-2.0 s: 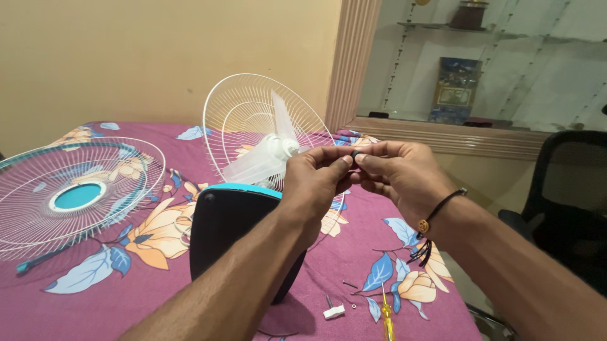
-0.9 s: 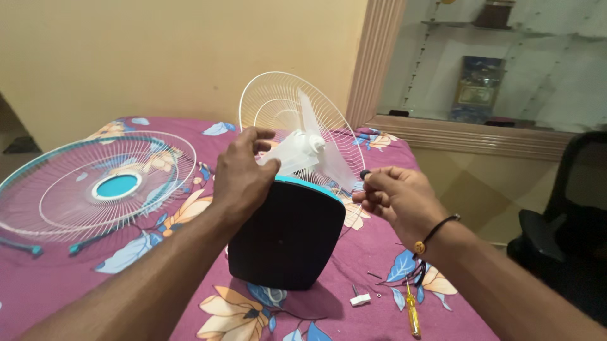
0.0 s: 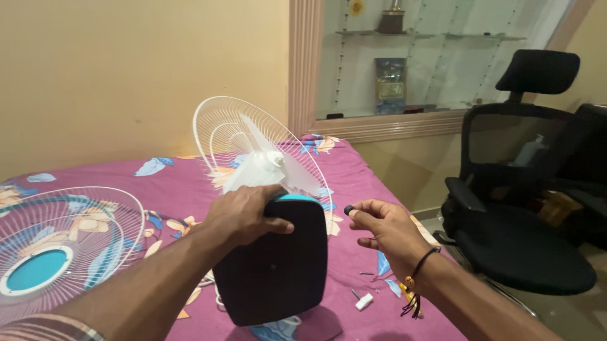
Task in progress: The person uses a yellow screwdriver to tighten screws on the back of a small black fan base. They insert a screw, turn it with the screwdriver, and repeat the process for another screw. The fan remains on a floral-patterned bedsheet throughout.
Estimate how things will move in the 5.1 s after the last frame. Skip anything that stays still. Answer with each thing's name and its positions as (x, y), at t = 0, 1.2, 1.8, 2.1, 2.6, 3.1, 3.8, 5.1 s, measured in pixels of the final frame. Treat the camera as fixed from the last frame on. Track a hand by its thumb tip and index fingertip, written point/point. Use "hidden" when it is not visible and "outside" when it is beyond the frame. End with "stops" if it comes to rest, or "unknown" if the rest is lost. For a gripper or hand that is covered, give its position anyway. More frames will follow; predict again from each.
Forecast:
table fan with black base: (273, 258) (263, 191) (293, 192) (293, 190) (291, 191) (286, 193) (279, 204) (274, 206)
small black rubber foot with screw: (349, 210) (290, 123) (300, 123) (298, 122) (291, 123) (286, 125) (284, 134) (281, 131)
left hand: (290, 231)/(282, 200) (259, 123)/(234, 139) (291, 128)/(255, 140) (290, 128)/(257, 141) (288, 127)/(254, 144) (286, 128)/(254, 143) (282, 138)/(246, 149) (280, 136)/(236, 143)
right hand: (354, 215)/(350, 216) (296, 128)/(291, 127) (302, 126)/(298, 126) (300, 125)/(297, 126) (295, 124)/(298, 124) (290, 126)/(292, 130) (287, 135)/(287, 134) (381, 277)/(377, 266)

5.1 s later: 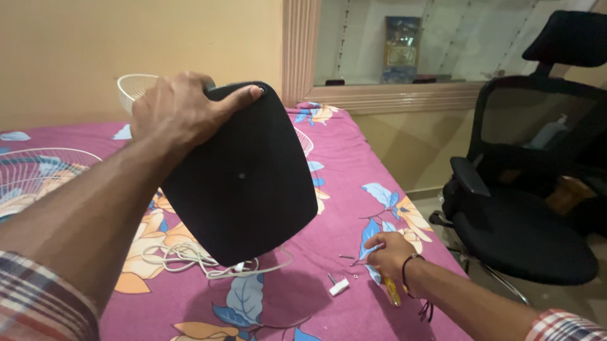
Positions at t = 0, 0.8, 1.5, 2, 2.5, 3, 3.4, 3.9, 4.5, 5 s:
table fan with black base: (241, 175) (252, 171) (247, 173) (244, 176) (238, 170) (233, 171) (229, 171) stops
yellow screwdriver: (390, 286) (392, 276) (369, 162) (318, 88) (279, 86) (256, 82) (212, 77) (134, 69) (167, 95) (157, 80)
small black rubber foot with screw: (263, 91) (278, 91) (268, 89) (262, 90) (252, 81) (247, 82) (241, 84) (238, 87) stops
left hand: (259, 95)/(212, 103) (272, 97)/(222, 102) (266, 91)/(217, 99) (261, 93)/(213, 101) (247, 86)/(209, 105) (242, 85)/(206, 107) (235, 85)/(201, 105) (230, 89)/(196, 102) stops
right hand: (370, 261)/(368, 249) (389, 291)/(392, 278) (367, 180)/(363, 172) (316, 116)/(317, 113) (290, 91)/(286, 88) (281, 92)/(281, 85) (266, 92)/(269, 86) (240, 82)/(252, 85) (271, 101)/(266, 109) (280, 88)/(276, 98)

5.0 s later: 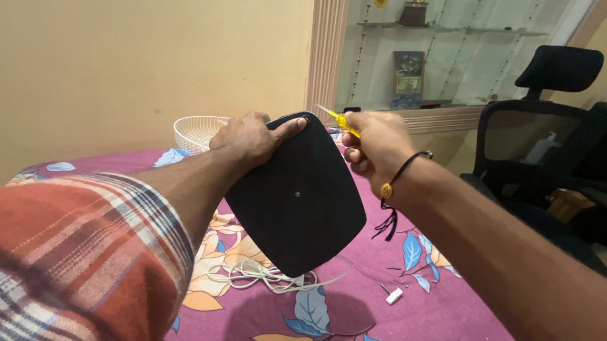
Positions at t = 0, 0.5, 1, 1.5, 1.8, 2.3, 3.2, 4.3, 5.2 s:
right hand: (352, 119)/(348, 128) (346, 133)/(346, 123) (349, 124)/(345, 114) (346, 114)/(345, 114) (353, 114)/(351, 132) (355, 118)/(353, 127) (353, 125)/(350, 114) (349, 119)/(346, 110) (357, 123)/(353, 124)

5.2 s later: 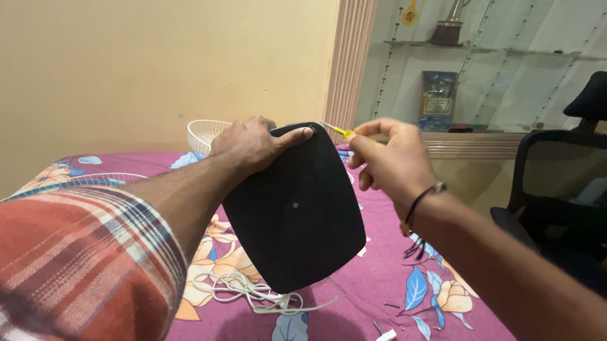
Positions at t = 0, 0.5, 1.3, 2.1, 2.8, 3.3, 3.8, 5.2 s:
yellow screwdriver: (347, 134) (346, 141) (340, 130) (346, 140) (343, 139) (339, 133) (333, 137) (350, 137)
left hand: (312, 134)/(274, 146) (313, 134)/(274, 144) (315, 135)/(275, 144) (311, 132)/(272, 139) (312, 133)/(275, 145) (312, 133)/(273, 143) (310, 131)/(271, 138) (312, 130)/(318, 114)
right hand: (354, 139)/(352, 140) (342, 146)/(346, 135) (339, 132)/(340, 127) (356, 135)/(347, 151) (340, 142)/(342, 133) (338, 132)/(346, 131) (343, 136)/(336, 156) (354, 140)/(353, 128)

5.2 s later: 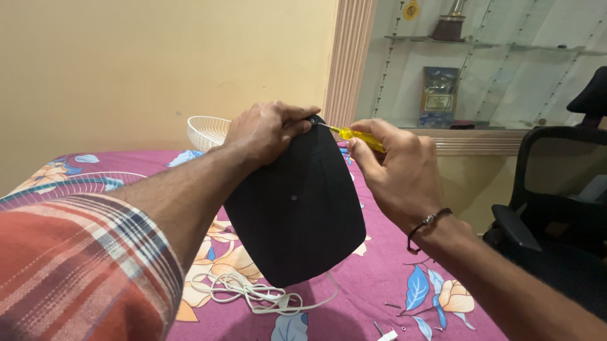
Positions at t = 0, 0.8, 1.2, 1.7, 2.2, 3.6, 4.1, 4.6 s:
yellow screwdriver: (350, 134) (345, 132) (343, 130) (339, 122) (349, 131) (345, 134) (345, 146) (342, 129)
left hand: (310, 127)/(316, 110) (310, 128)/(315, 110) (311, 128)/(311, 115) (310, 126)/(303, 118) (309, 127)/(302, 119) (305, 126)/(299, 117) (306, 125)/(299, 114) (311, 126)/(303, 123)
right hand: (353, 138)/(353, 125) (352, 134)/(349, 125) (344, 126)/(347, 125) (357, 117)/(356, 146) (365, 126)/(353, 137) (346, 143)/(344, 125) (346, 157)/(346, 133) (339, 129)/(342, 124)

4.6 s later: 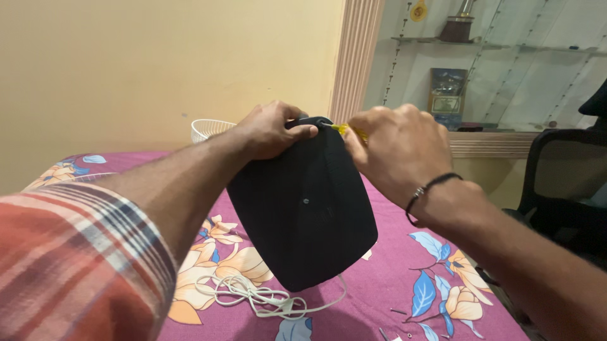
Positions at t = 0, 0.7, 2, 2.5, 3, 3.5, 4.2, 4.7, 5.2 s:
table fan with black base: (305, 201) (318, 210) (297, 210) (302, 207) (304, 203) stops
yellow screwdriver: (348, 132) (353, 141) (333, 143) (329, 131) (319, 127) (335, 142) (339, 126) (335, 130) (325, 122)
small black rubber foot with screw: (321, 124) (325, 133) (307, 131) (308, 127) (306, 123) stops
left hand: (316, 129)/(309, 126) (321, 145)/(307, 139) (302, 139)/(307, 123) (307, 135)/(308, 119) (305, 131)/(302, 118) stops
right hand: (345, 132)/(348, 127) (365, 134)/(356, 154) (337, 151)/(335, 132) (331, 133)/(336, 138) (328, 127)/(340, 139) (342, 137)/(330, 148) (341, 131)/(338, 117) (338, 135)/(333, 121) (323, 119)/(328, 117)

